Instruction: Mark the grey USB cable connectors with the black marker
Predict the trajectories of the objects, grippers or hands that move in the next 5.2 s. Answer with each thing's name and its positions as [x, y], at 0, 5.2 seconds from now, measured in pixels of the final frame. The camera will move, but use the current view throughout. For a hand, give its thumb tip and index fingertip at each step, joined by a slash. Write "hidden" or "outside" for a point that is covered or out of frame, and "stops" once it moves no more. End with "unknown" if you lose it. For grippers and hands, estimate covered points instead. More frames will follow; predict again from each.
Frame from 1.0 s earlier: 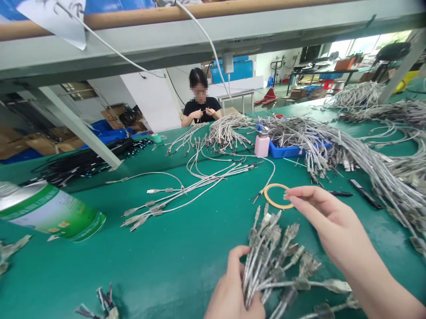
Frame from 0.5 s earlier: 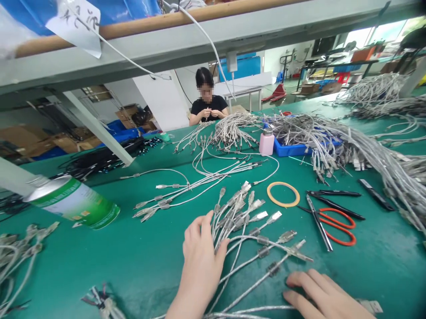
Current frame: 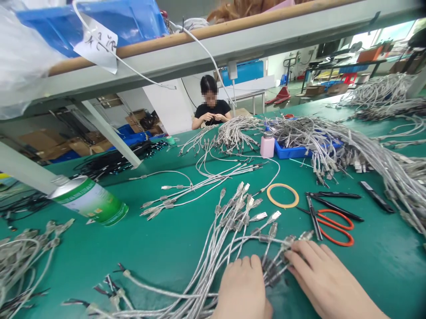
black marker: [337, 195] [259, 229]
right hand: [306, 265]/[288, 260] [261, 231]/[254, 236]

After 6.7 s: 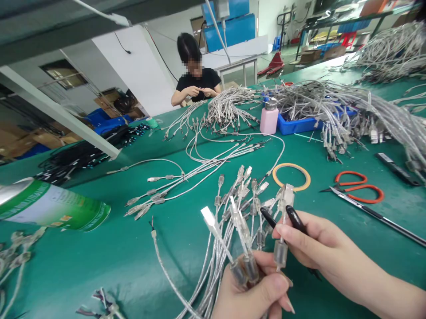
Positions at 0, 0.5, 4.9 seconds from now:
black marker: [298, 226] [280, 266] [288, 224]
grey USB cable: [281, 252] [277, 255] [312, 216]
grey USB cable: [252, 268] [247, 274] [275, 253]
grey USB cable: [238, 274] [235, 284] hidden
left hand: [288, 276]/[273, 267] [283, 265]/[269, 267] unknown
right hand: [280, 223]/[276, 241] [278, 268]/[270, 278] [268, 222]/[271, 245]

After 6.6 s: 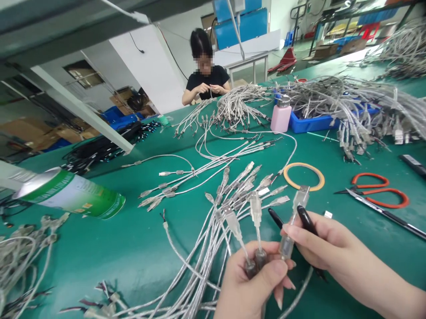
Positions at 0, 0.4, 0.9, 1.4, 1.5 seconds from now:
black marker: [308, 226] [284, 257] [309, 223] [313, 223] [314, 222]
grey USB cable: [287, 246] [280, 249] [291, 251] [295, 253] [295, 253]
grey USB cable: [261, 258] [256, 261] [263, 265] stops
grey USB cable: [250, 268] [248, 274] [252, 276] stops
left hand: [289, 258]/[282, 253] [287, 254]/[278, 259] [296, 270]/[293, 263] [292, 272]/[290, 265] [291, 273]/[291, 267]
right hand: [284, 222]/[291, 242] [283, 248]/[271, 247] [288, 226]/[287, 239] [289, 221]/[301, 241] [289, 220]/[302, 240]

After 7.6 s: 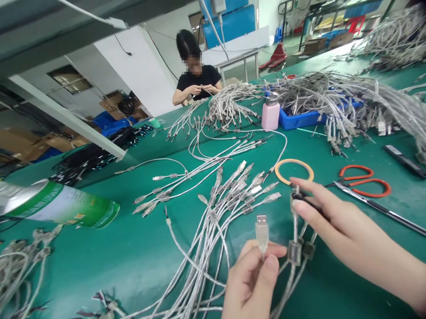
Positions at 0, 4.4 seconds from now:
black marker: [310, 202] [284, 238]
grey USB cable: [262, 270] [279, 255]
right hand: [291, 205]/[285, 188] [283, 246]/[272, 247]

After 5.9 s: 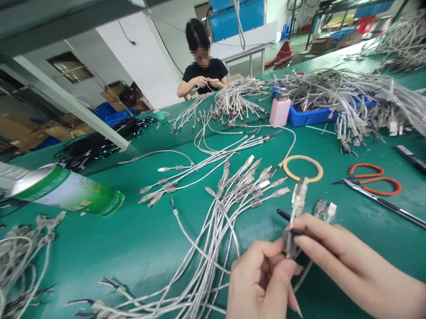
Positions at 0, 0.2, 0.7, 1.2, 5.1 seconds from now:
black marker: [298, 233] [293, 233] [322, 216] [297, 256] [295, 250]
left hand: [289, 252]/[287, 253] [286, 249]/[287, 250] [298, 252]/[300, 267] [295, 254]/[287, 258] [294, 252]/[285, 254]
right hand: [293, 239]/[280, 240] [292, 236]/[273, 226] [301, 220]/[291, 224] [297, 252]/[273, 229] [303, 242]/[281, 224]

